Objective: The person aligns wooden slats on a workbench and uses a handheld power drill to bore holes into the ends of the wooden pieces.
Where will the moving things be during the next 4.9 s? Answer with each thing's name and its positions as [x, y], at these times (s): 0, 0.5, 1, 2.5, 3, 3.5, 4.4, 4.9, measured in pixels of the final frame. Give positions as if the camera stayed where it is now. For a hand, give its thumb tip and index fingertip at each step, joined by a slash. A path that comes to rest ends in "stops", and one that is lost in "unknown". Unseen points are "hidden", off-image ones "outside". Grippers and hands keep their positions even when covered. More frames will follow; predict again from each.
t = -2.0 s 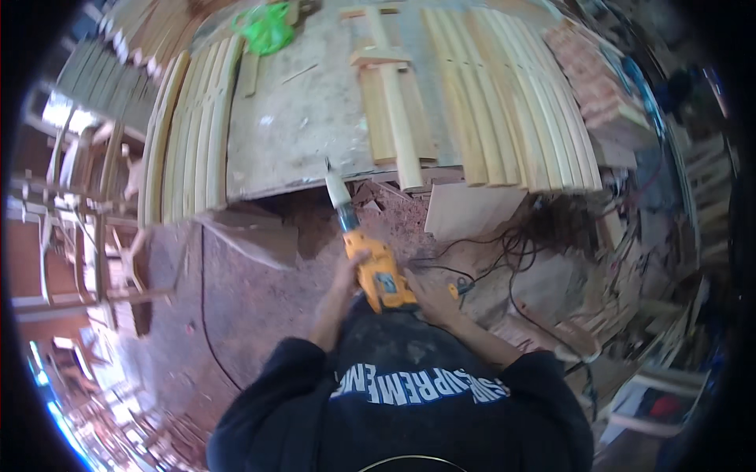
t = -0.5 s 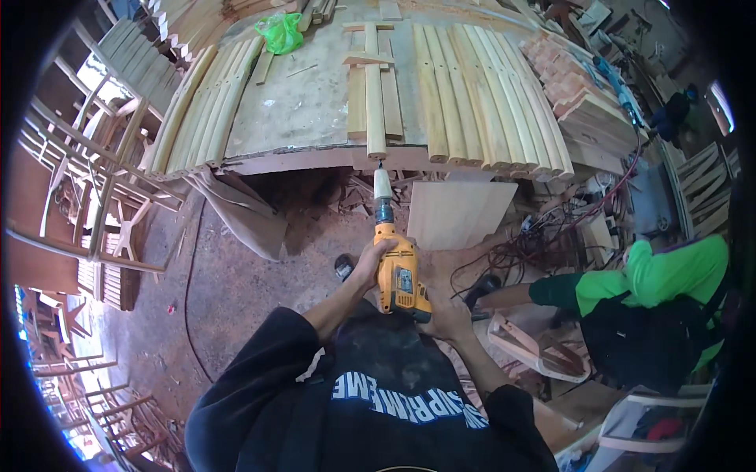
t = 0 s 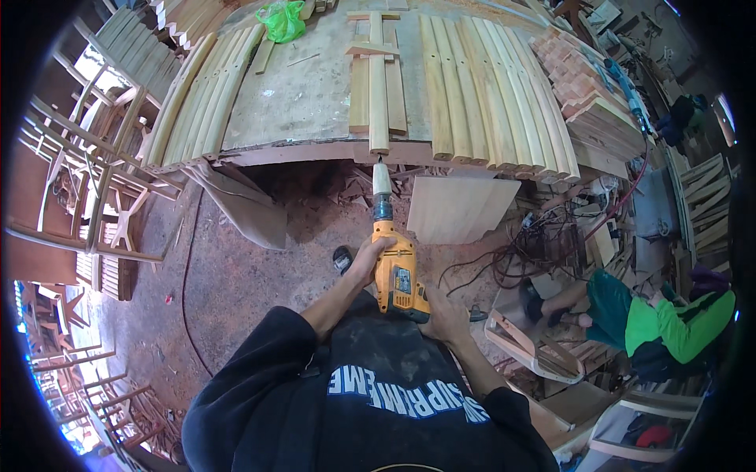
yellow power drill: [396, 267] [387, 262] [389, 253] [322, 222] [276, 113] [272, 103] stops
curved wooden slat: [378, 85] [378, 85] [378, 85] [378, 85] [378, 85] [392, 101] [217, 145] [194, 87]
left hand: [393, 240]/[397, 237] [389, 258]/[394, 257] [391, 247]/[396, 250] [320, 219]/[328, 215] [265, 174]/[274, 172] [282, 223]/[290, 228] [169, 196]/[164, 187] [173, 143]/[172, 134]
right hand: [414, 322]/[430, 295] [412, 315]/[421, 295] [419, 304]/[422, 291] [359, 281]/[368, 251] [290, 156]/[303, 136] [388, 171]/[411, 169] [232, 283]/[240, 277] [183, 143]/[201, 137]

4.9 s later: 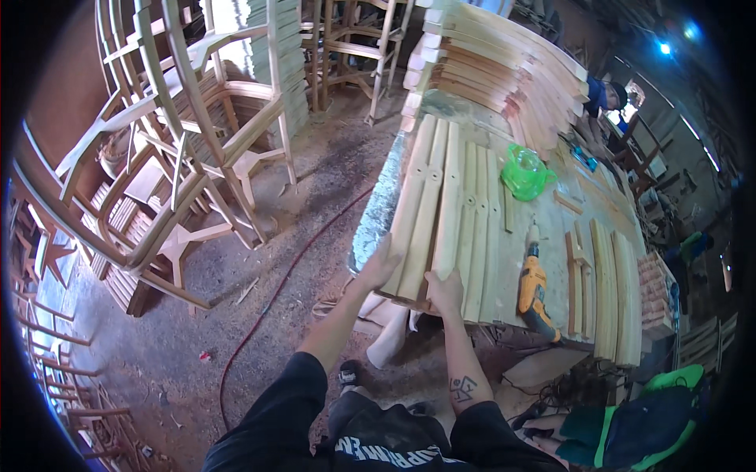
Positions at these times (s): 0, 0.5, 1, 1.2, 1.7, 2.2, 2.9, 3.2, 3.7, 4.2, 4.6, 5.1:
yellow power drill: [533, 287] [533, 287] [533, 287] [533, 287] [533, 287] [533, 287] [533, 287] [533, 287] [533, 287] [540, 333] [566, 421] [572, 426]
curved wooden slat: [618, 299] [618, 299] [618, 299] [615, 300] [607, 330] [577, 375] [572, 330] [568, 314] [575, 283] stops
left hand: [400, 254]/[386, 232] [374, 252]/[366, 231] [493, 319]/[487, 300] [524, 350]/[523, 337] [505, 421]/[507, 409] [497, 450]/[498, 438] [557, 435]/[556, 423] [525, 419]/[516, 411] [495, 354]/[488, 353] [501, 335]/[508, 329] [553, 398]/[551, 397] [564, 400]/[563, 402]
right hand: [430, 273]/[446, 272] [523, 308]/[535, 301] [615, 353]/[624, 350] [607, 357]/[616, 354] [588, 385]/[586, 379] [545, 454]/[549, 440] [572, 378]/[563, 375] [576, 373]/[552, 368] [555, 361]/[561, 335] [537, 377]/[544, 353] [552, 447]/[562, 430] [555, 452]/[568, 435]

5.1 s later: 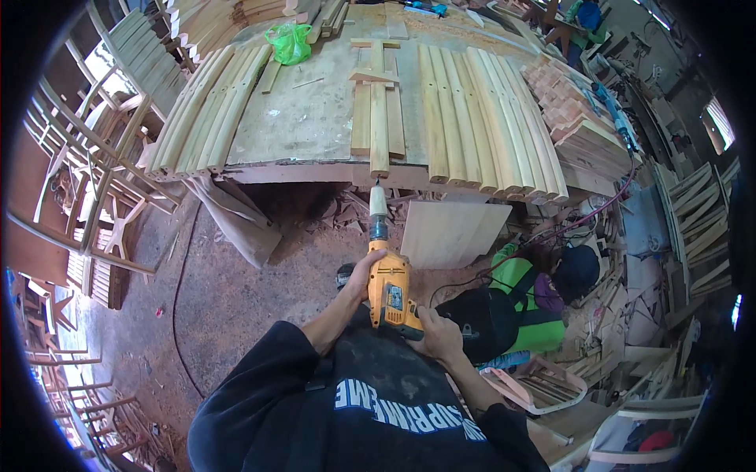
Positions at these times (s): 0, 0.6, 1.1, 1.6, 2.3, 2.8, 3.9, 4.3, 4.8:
yellow power drill: [389, 286] [390, 283] [387, 273] [385, 255] [386, 254] [387, 255] [387, 257] [390, 273] [326, 282]
left hand: [383, 249]/[395, 255] [389, 243]/[398, 250] [389, 267]/[392, 268] [391, 264]/[391, 265] [391, 259]/[391, 260] [390, 256]/[391, 258] [389, 257]/[392, 260] [390, 264]/[393, 263] [330, 278]/[331, 271]
right hand: [408, 340]/[420, 309] [411, 335]/[423, 303] [406, 335]/[420, 309] [404, 330]/[418, 306] [405, 327]/[418, 304] [406, 323]/[418, 303] [406, 327]/[420, 304] [406, 330]/[418, 302] [373, 335]/[374, 302]

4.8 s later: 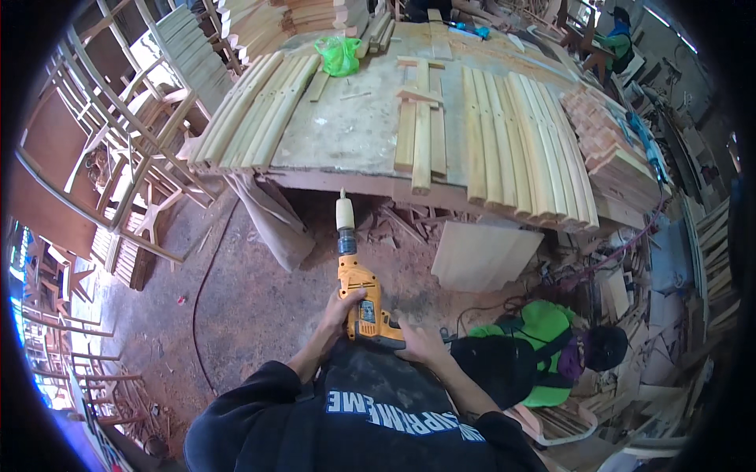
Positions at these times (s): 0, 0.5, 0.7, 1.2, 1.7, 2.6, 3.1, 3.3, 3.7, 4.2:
yellow power drill: [359, 295] [312, 165] [311, 151] [313, 152] [318, 141] stops
curved wooden slat: [422, 125] [422, 125] [422, 125] [422, 125] [418, 125] [419, 270] [362, 156] [305, 146] [261, 113] [261, 111]
left hand: [362, 292]/[363, 285] [315, 192]/[321, 193] [313, 189]/[323, 195] [321, 186]/[329, 188] [322, 171]/[324, 178] [422, 260]/[426, 267] [341, 226]/[354, 208] [241, 193]/[243, 177] [202, 164]/[194, 158] [214, 160]/[210, 154]
right hand: [396, 352]/[401, 320] [336, 224]/[345, 205] [331, 207]/[341, 186] [421, 178]/[443, 168] [401, 186]/[428, 179] [397, 394]/[417, 392] [351, 265]/[364, 259] [291, 206]/[304, 200] [247, 157]/[262, 148] [244, 149]/[258, 144]

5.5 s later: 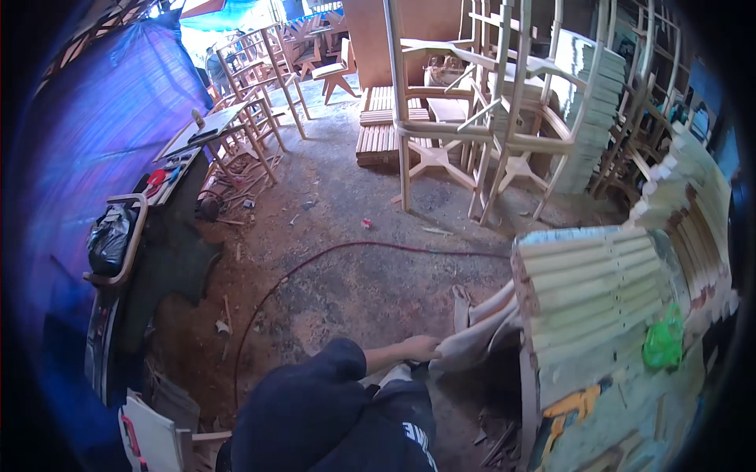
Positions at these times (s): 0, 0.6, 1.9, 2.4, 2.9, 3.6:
left hand: [447, 353]/[441, 345] [429, 407]/[430, 397] [404, 421]/[414, 410] [351, 393]/[359, 383] [373, 389]/[378, 380] [397, 421]/[402, 410]
right hand: [563, 471]/outside outside outside outside outside outside

